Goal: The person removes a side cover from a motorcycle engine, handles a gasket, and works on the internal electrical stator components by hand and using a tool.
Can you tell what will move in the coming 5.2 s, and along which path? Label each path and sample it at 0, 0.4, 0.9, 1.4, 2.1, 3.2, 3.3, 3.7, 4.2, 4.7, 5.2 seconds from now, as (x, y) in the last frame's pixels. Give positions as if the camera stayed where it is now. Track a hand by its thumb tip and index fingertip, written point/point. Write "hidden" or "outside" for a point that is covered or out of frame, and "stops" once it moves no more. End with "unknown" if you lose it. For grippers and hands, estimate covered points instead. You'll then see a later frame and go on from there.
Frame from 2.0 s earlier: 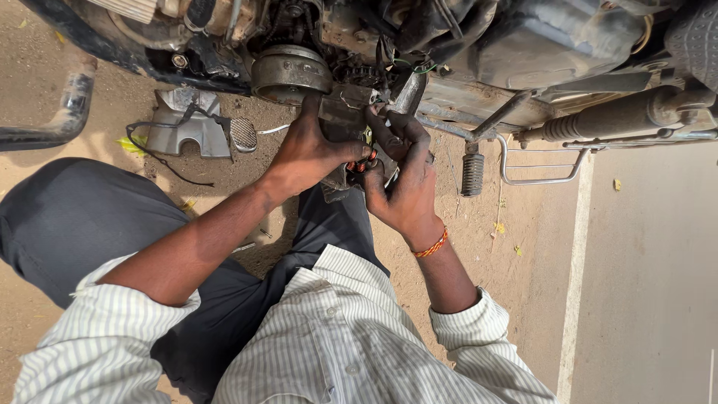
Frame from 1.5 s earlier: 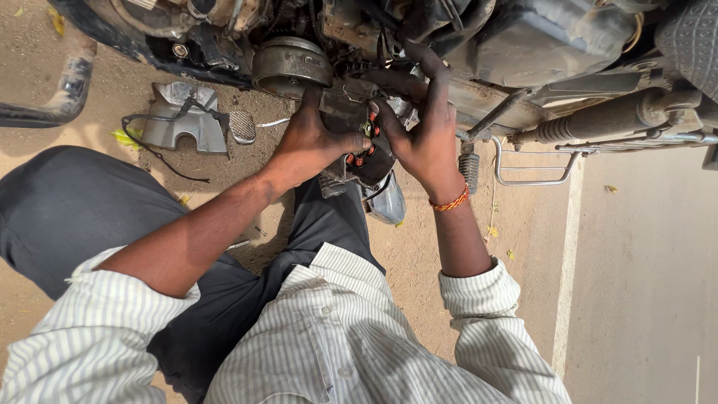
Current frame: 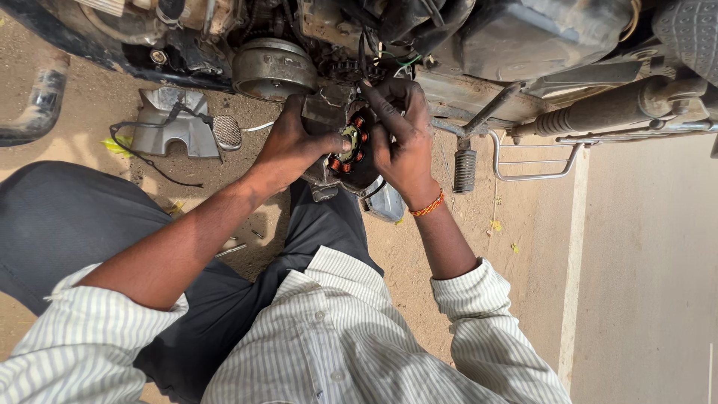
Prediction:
metal engine side cover with copper stator coils: (352, 139) (354, 139) (351, 140) (350, 136) (347, 136) (348, 123) (346, 125) (345, 122) stops
left hand: (346, 146)/(323, 106) (345, 146)/(323, 105) (343, 146)/(323, 106) (335, 138)/(322, 104) (333, 138)/(320, 106) (311, 83)/(315, 88) (312, 84)/(315, 90) (313, 82)/(318, 90) (310, 81)/(310, 86) (315, 79)/(308, 81) (315, 57)/(268, 56)
right hand: (381, 126)/(368, 88) (384, 131)/(372, 89) (398, 126)/(385, 97) (394, 128)/(377, 95) (387, 136)/(370, 103) (349, 168)/(327, 134) (356, 158)/(337, 122) (348, 169)/(321, 137) (351, 171)/(326, 138) (379, 195)/(367, 169) (418, 152)/(439, 132)

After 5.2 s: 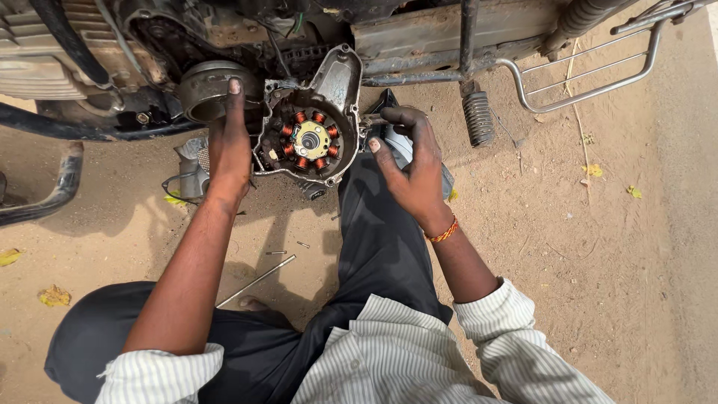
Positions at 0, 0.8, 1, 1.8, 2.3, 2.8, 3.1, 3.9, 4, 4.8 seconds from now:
metal engine side cover with copper stator coils: (311, 132) (335, 105) (341, 101) (342, 110) (349, 102) (340, 107) (340, 106) (348, 106) stops
left hand: (234, 93)/(227, 103) (312, 115)/(285, 85) (313, 119)/(282, 83) (306, 97)/(271, 68) (347, 42)/(320, 20) (342, 44)/(330, 26) (343, 48)/(320, 17) (360, 59)/(342, 24) (355, 58)/(348, 36) (362, 53)/(355, 28)
right hand: (376, 144)/(394, 114) (400, 81)/(363, 74) (411, 83)/(369, 77) (408, 98)/(347, 82) (401, 96)/(355, 72) (383, 114)/(345, 88) (383, 107)/(347, 85) stops

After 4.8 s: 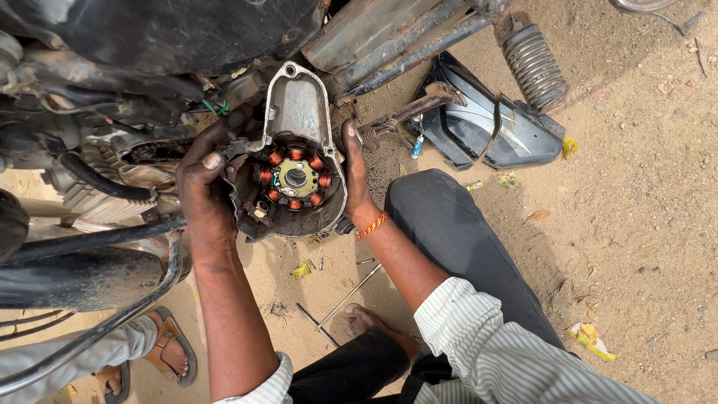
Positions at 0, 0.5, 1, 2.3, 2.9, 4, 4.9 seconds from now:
thin dark gasket: hidden hidden hidden (228, 266) (275, 176) (235, 183) (199, 230)
left hand: (220, 157)/(236, 114) (256, 147)/(246, 114) (242, 188)/(186, 146) (195, 277)/(192, 270) (238, 111)/(250, 86) (136, 152)/(131, 126) (87, 283)/(106, 249)
right hand: (353, 130)/(311, 127) (353, 132)/(317, 122) (340, 142)/(321, 124) (347, 149)/(311, 149) (342, 130)/(305, 123) stops

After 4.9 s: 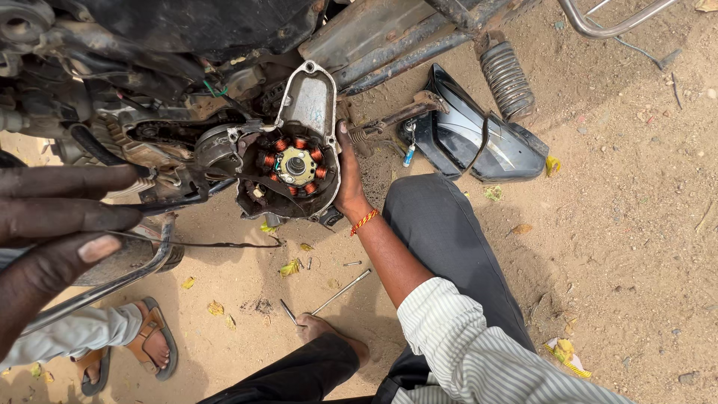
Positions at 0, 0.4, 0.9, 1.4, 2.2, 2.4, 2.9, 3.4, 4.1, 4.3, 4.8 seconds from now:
thin dark gasket: (208, 208) (204, 219) (240, 162) (265, 148) (300, 142) (304, 143) (290, 146) stops
left hand: (97, 253)/(118, 222) (110, 184)/(131, 155) (182, 145)/(215, 136) (245, 92)/(277, 67) (296, 67)/(299, 56) (308, 74)/(307, 66) (320, 156)/(312, 143) (316, 146)/(315, 143) (320, 156)/(320, 159) (321, 155)/(320, 157) (323, 156)/(326, 156)
right hand: (343, 129)/(314, 123) (345, 131)/(318, 123) (349, 130)/(322, 126) (347, 132)/(321, 127) (348, 130)/(318, 127) (346, 130)/(317, 127) (347, 127)/(317, 131) (345, 126)/(313, 142) (348, 129)/(318, 130) (348, 126)/(313, 138) (345, 123)/(314, 144)

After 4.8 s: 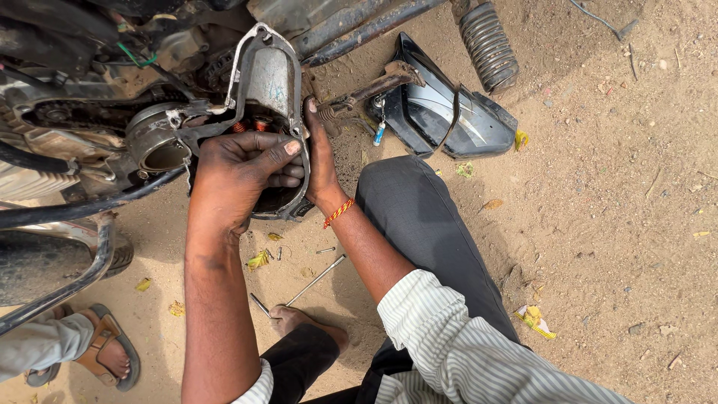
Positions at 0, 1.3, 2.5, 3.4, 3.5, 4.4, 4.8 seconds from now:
metal engine side cover with copper stator coils: (250, 143) (260, 144) (258, 148) (263, 149) (269, 148) (274, 143) (275, 142)
thin dark gasket: (247, 137) (262, 136) (254, 142) (254, 146) (258, 146) (251, 149) (250, 149)
left hand: (291, 145)/(294, 144) (263, 58)/(247, 30) (321, 103)/(286, 99) (287, 81)/(242, 61) (254, 106)/(213, 90) (191, 145)/(166, 135) (179, 142)/(160, 133)
right hand: (313, 105)/(279, 129) (322, 113)/(292, 108) (301, 132)/(293, 113) (324, 119)/(290, 108) (324, 114)/(289, 108) (333, 114)/(291, 107) (332, 113)/(292, 106)

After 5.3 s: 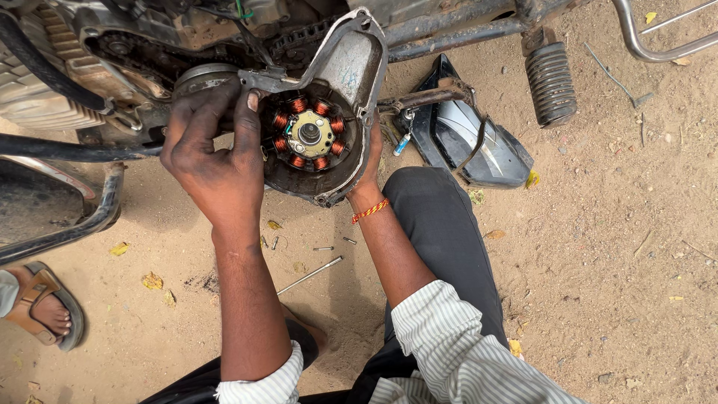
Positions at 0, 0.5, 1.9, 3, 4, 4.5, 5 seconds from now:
left hand: (246, 98)/(235, 85) (285, 93)/(247, 75) (274, 86)/(253, 82) (297, 116)/(264, 90) (298, 124)/(235, 85) (219, 191)/(203, 182) (258, 198)/(274, 171)
right hand: (373, 110)/(335, 96) (372, 113)/(336, 96) (375, 112)/(336, 98) (376, 110)/(339, 96) (376, 107)/(338, 94) (381, 108)/(342, 96) (356, 110)/(334, 105)

